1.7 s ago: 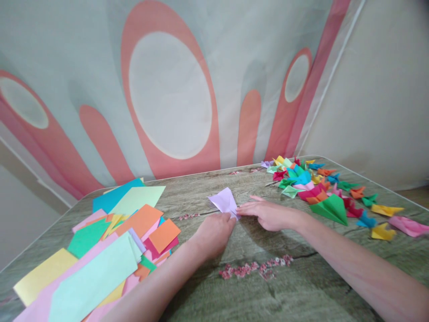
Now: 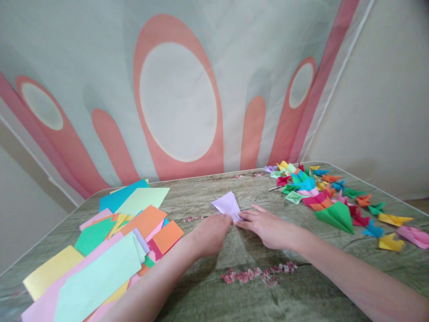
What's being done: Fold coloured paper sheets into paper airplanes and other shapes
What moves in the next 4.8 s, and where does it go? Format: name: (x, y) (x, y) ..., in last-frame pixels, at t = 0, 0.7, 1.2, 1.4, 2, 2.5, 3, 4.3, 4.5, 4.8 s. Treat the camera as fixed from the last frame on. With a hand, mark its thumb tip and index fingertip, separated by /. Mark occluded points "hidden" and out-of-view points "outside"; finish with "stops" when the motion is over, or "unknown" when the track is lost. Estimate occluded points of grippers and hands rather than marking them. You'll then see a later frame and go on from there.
left hand: (223, 236)/(235, 228) (211, 229)/(218, 217) (225, 232)/(236, 218) (229, 234)/(238, 221) (231, 230)/(236, 227) (233, 227)/(232, 228) (232, 223)/(236, 223) (228, 215)/(234, 213) (229, 215)/(235, 214) (231, 219)/(236, 216)
right hand: (256, 232)/(235, 224) (258, 233)/(235, 225) (254, 233)/(234, 225) (261, 232)/(235, 222) (253, 227)/(239, 227) (241, 224)/(240, 226) (243, 219)/(238, 216) (240, 210)/(244, 213) stops

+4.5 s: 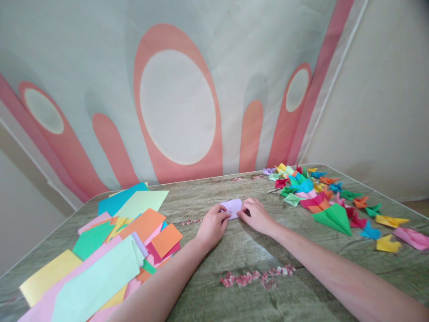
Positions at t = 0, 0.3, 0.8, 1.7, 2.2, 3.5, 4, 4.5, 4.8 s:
left hand: (228, 218)/(233, 217) (229, 222)/(235, 219) (231, 223)/(235, 219) (226, 226)/(235, 219) (229, 226)/(236, 221) (226, 229)/(229, 224) (222, 225)/(228, 226) (227, 222)/(227, 224) (226, 223)/(224, 225)

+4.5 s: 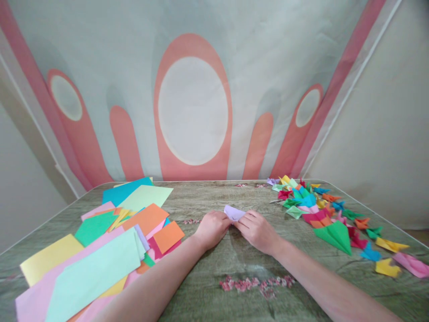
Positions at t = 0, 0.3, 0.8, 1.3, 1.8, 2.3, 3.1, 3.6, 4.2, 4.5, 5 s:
left hand: (230, 226)/(229, 227) (229, 226)/(226, 229) (233, 226)/(230, 227) (232, 224)/(230, 227) (232, 226)/(231, 226) (230, 233)/(232, 230) (231, 233)/(232, 231) (232, 237)/(236, 230) (232, 236)/(235, 231) (231, 236)/(236, 229) (231, 233)/(235, 227)
right hand: (238, 228)/(234, 226) (239, 228)/(236, 228) (239, 229)/(238, 230) (239, 222)/(239, 227) (238, 221)/(242, 225) (238, 222)/(242, 226) (238, 223)/(241, 218) (240, 223)/(244, 214) (251, 225)/(252, 209) (253, 221)/(255, 207) (241, 229)/(235, 228)

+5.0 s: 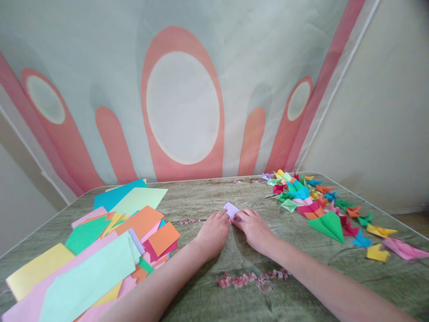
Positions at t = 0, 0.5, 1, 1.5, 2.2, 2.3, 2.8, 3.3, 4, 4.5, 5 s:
left hand: (227, 230)/(231, 224) (221, 225)/(227, 223) (222, 224)/(226, 221) (229, 235)/(229, 233) (227, 226)/(225, 226) (226, 225)/(225, 224) (227, 229)/(225, 230) (227, 230)/(224, 231) (220, 227)/(233, 222) (226, 227)/(226, 228) (228, 227)/(228, 228)

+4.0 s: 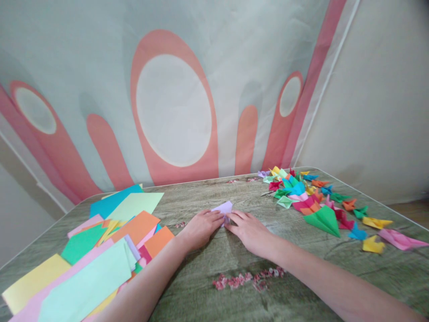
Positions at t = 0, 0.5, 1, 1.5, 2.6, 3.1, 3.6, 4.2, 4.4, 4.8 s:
left hand: (216, 229)/(229, 222) (221, 228)/(222, 229) (223, 228)/(223, 229) (224, 224)/(225, 225) (223, 217)/(225, 214) (222, 217)/(225, 216) (218, 216)/(223, 216) (218, 228)/(222, 223) (218, 227)/(221, 224) (221, 217)/(223, 212)
right hand: (234, 231)/(224, 227) (236, 228)/(223, 227) (236, 224)/(225, 224) (229, 225)/(226, 224) (235, 222)/(226, 218) (238, 223)/(223, 221) (236, 226)/(222, 220) stops

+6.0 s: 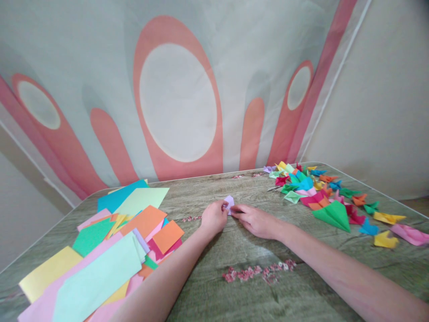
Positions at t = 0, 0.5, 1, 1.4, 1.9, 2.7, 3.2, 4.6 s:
left hand: (226, 210)/(228, 205) (226, 211)/(228, 204) (225, 217)/(230, 214) (229, 221)/(230, 217) (226, 218)/(228, 218) (226, 219)/(228, 215) (227, 220)/(229, 215) (214, 216)/(214, 216)

